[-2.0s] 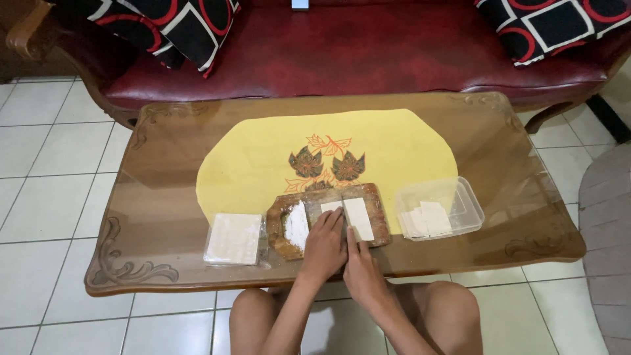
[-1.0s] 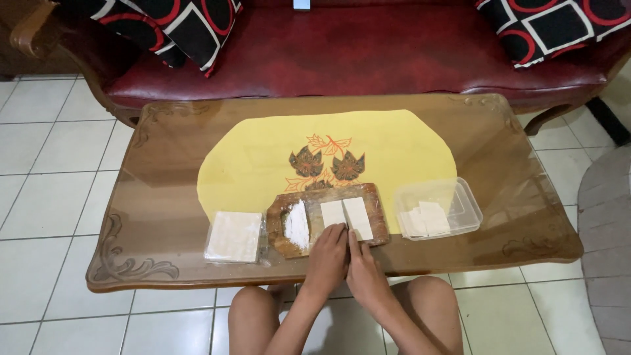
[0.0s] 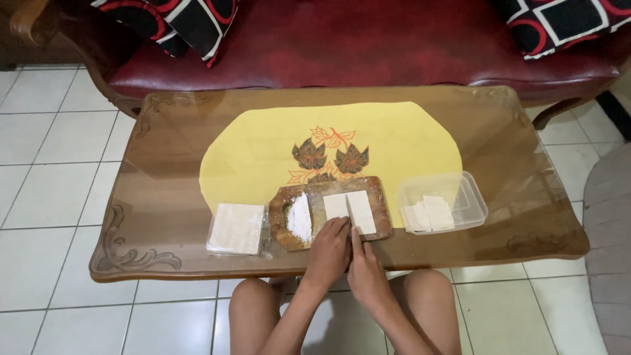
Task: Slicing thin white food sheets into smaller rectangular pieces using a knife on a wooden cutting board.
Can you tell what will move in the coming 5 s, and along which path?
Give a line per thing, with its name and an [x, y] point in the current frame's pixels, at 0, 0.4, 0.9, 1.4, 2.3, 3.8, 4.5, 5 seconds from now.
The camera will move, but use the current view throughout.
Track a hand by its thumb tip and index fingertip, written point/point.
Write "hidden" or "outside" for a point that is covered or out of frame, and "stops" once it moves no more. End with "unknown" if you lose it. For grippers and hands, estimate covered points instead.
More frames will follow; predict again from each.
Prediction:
black-handled knife: [352, 217] [352, 218] [353, 220] [352, 222] [352, 222] [377, 222] stops
white food sheet pieces: [351, 211] [351, 211] [351, 211] [350, 212] [350, 211] [351, 215] [364, 219] [364, 218]
left hand: [349, 238]/[351, 223] [347, 240]/[350, 223] [350, 238]/[350, 223] [349, 240]/[351, 222] [352, 250]/[352, 226] [340, 216]/[334, 193] [353, 198]/[363, 201] [362, 201]/[357, 184]
right hand: [355, 259]/[356, 226] [358, 265]/[356, 228] [359, 267]/[358, 228] [359, 263]/[359, 230] [360, 273]/[358, 232] [374, 247]/[381, 218] stops

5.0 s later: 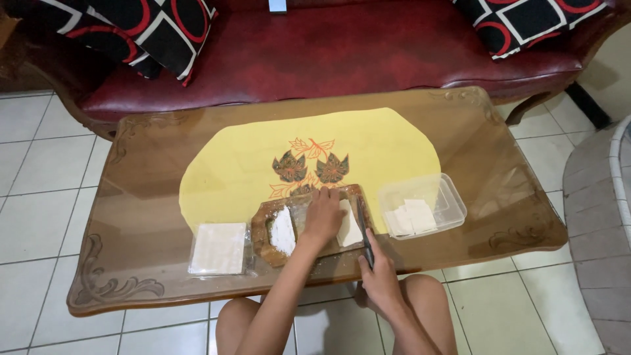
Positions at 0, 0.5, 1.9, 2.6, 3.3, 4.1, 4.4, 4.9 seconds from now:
black-handled knife: [364, 230] [367, 230] [368, 241] [368, 244] [361, 243] [342, 238] stops
white food sheet pieces: [348, 226] [345, 228] [342, 230] stops
left hand: [345, 210]/[339, 193] [317, 240]/[324, 221] [327, 252]/[324, 227] [330, 250]/[324, 227] [334, 259]/[338, 235] [339, 262]/[341, 238] [339, 257]/[341, 239] [340, 257]/[341, 241]
right hand: [362, 256]/[368, 228] [364, 256]/[370, 229] [368, 267]/[371, 237] [370, 269]/[370, 242] [361, 269]/[362, 233] [350, 272]/[346, 242] stops

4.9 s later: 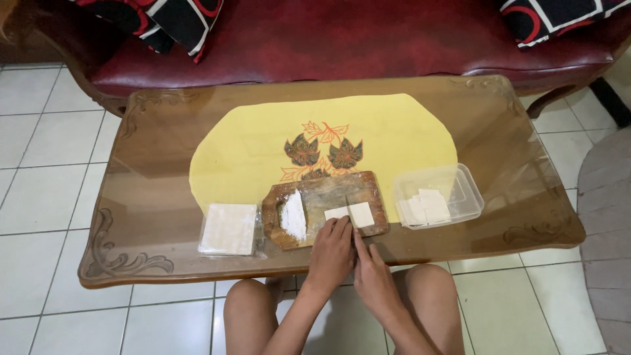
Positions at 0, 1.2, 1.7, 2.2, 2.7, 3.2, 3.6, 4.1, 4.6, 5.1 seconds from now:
black-handled knife: [352, 223] [351, 215] [351, 214] [351, 216] [377, 228] [368, 230] [358, 233] [395, 220] [385, 228] [381, 227]
white food sheet pieces: [351, 215] [352, 214] [353, 215] [352, 215] [358, 218] [357, 217] [359, 216] [369, 214] stops
left hand: [349, 243]/[351, 228] [347, 243]/[352, 222] [345, 245]/[352, 223] [345, 244]/[351, 222] [343, 233]/[346, 211] [343, 230]/[342, 204] [337, 227]/[343, 198] [358, 217]/[371, 193] [364, 230]/[364, 200] [368, 231]/[358, 200]
right hand: [360, 261]/[356, 230] [361, 255]/[358, 223] [357, 254]/[357, 224] [356, 255]/[357, 224] [375, 257]/[381, 228] [371, 259]/[372, 228] [363, 263]/[363, 233] [389, 246]/[400, 218] [384, 254]/[388, 225] [383, 258]/[384, 228]

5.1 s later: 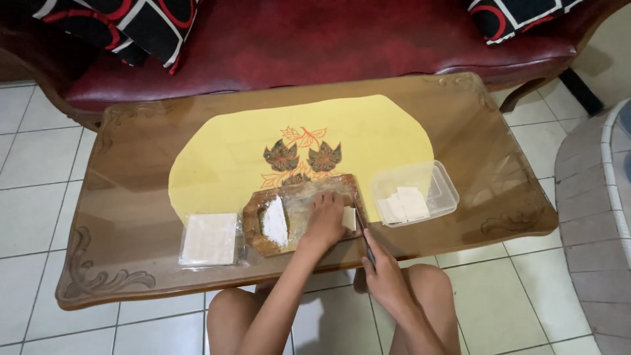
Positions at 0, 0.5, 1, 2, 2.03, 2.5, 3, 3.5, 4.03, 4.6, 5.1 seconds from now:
black-handled knife: [362, 228] [362, 231] [355, 242] [402, 214] [407, 212] [502, 230] [481, 229] [464, 218] [473, 203] [479, 206] [483, 206]
white food sheet pieces: [349, 219] [350, 218] [345, 222] [368, 227] [374, 227] [464, 222] [446, 224] [430, 215] [425, 211] [410, 205] [410, 205]
left hand: [352, 232]/[340, 202] [339, 227]/[348, 215] [344, 225]/[348, 212] [375, 230]/[375, 213] [380, 230]/[379, 211] [387, 222]/[391, 210] [400, 225]/[400, 202] [401, 221]/[393, 210] [397, 213]/[392, 205] [390, 228]/[387, 221] [389, 211]/[383, 185]
right hand: [365, 258]/[366, 228] [365, 256]/[365, 228] [356, 260]/[355, 230] [382, 233]/[398, 213] [387, 232]/[403, 213] [477, 227]/[495, 223] [459, 224]/[475, 219] [442, 216]/[462, 212] [444, 207]/[480, 201] [458, 209]/[474, 203] [453, 208]/[484, 203]

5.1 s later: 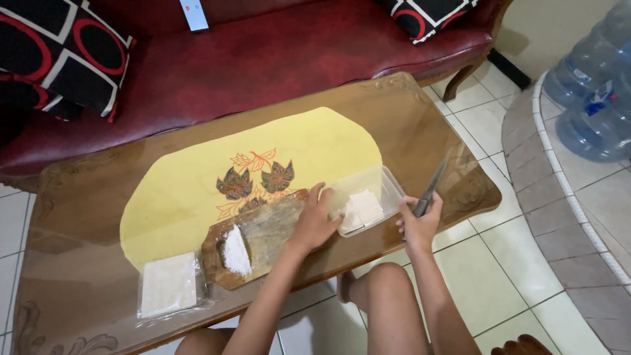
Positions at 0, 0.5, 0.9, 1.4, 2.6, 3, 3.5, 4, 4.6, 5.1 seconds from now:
black-handled knife: [427, 195] [424, 190] [417, 194] [424, 191] [277, 228] [279, 228] [279, 224] [280, 225] [275, 219] [277, 216]
left hand: [343, 218]/[334, 193] [336, 212]/[328, 185] [333, 213]/[323, 190] [309, 220]/[302, 190] [193, 282]/[204, 270] [200, 271]/[196, 270] [190, 276]/[192, 275] [186, 276]/[191, 272] [182, 278]/[181, 276] [186, 278]/[188, 278]
right hand: [401, 203]/[429, 193] [404, 204]/[424, 191] [398, 208]/[419, 194] [401, 203]/[425, 191] [279, 241]/[275, 216] [277, 240]/[276, 216] [279, 242]/[276, 216] [277, 242]/[275, 215] [278, 239]/[278, 214] [279, 238]/[281, 214]

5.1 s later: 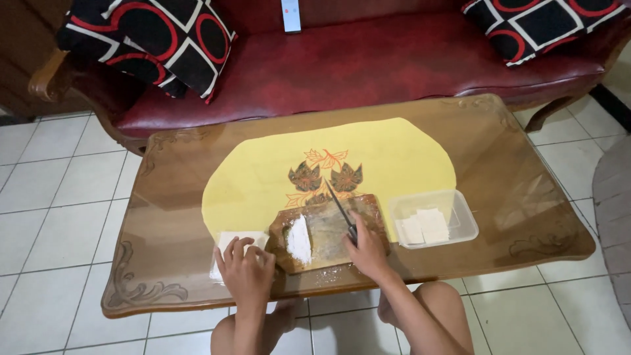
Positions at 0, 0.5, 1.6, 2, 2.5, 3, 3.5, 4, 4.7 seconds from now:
black-handled knife: [344, 214] [345, 215] [334, 225] [352, 216] [366, 206] [365, 211] [347, 237] [338, 247] [342, 238]
square white food sheet: [240, 248] [242, 250] [297, 252] [315, 244] [331, 246] [330, 246] [328, 245] [324, 242] [319, 242]
left hand: [256, 252]/[258, 253] [259, 256]/[261, 255] [281, 249]/[294, 239] [289, 245]/[301, 232] [313, 251]/[327, 231] [314, 241]/[333, 224] [322, 240]/[329, 218] [316, 239]/[320, 220] [314, 237]/[319, 216]
right hand: [343, 235]/[348, 213] [343, 235]/[348, 212] [327, 250]/[330, 236] [336, 245]/[349, 211] [349, 232]/[366, 204] [352, 232]/[369, 208] [366, 242]/[374, 226] [347, 252]/[356, 229] [347, 245]/[362, 225]

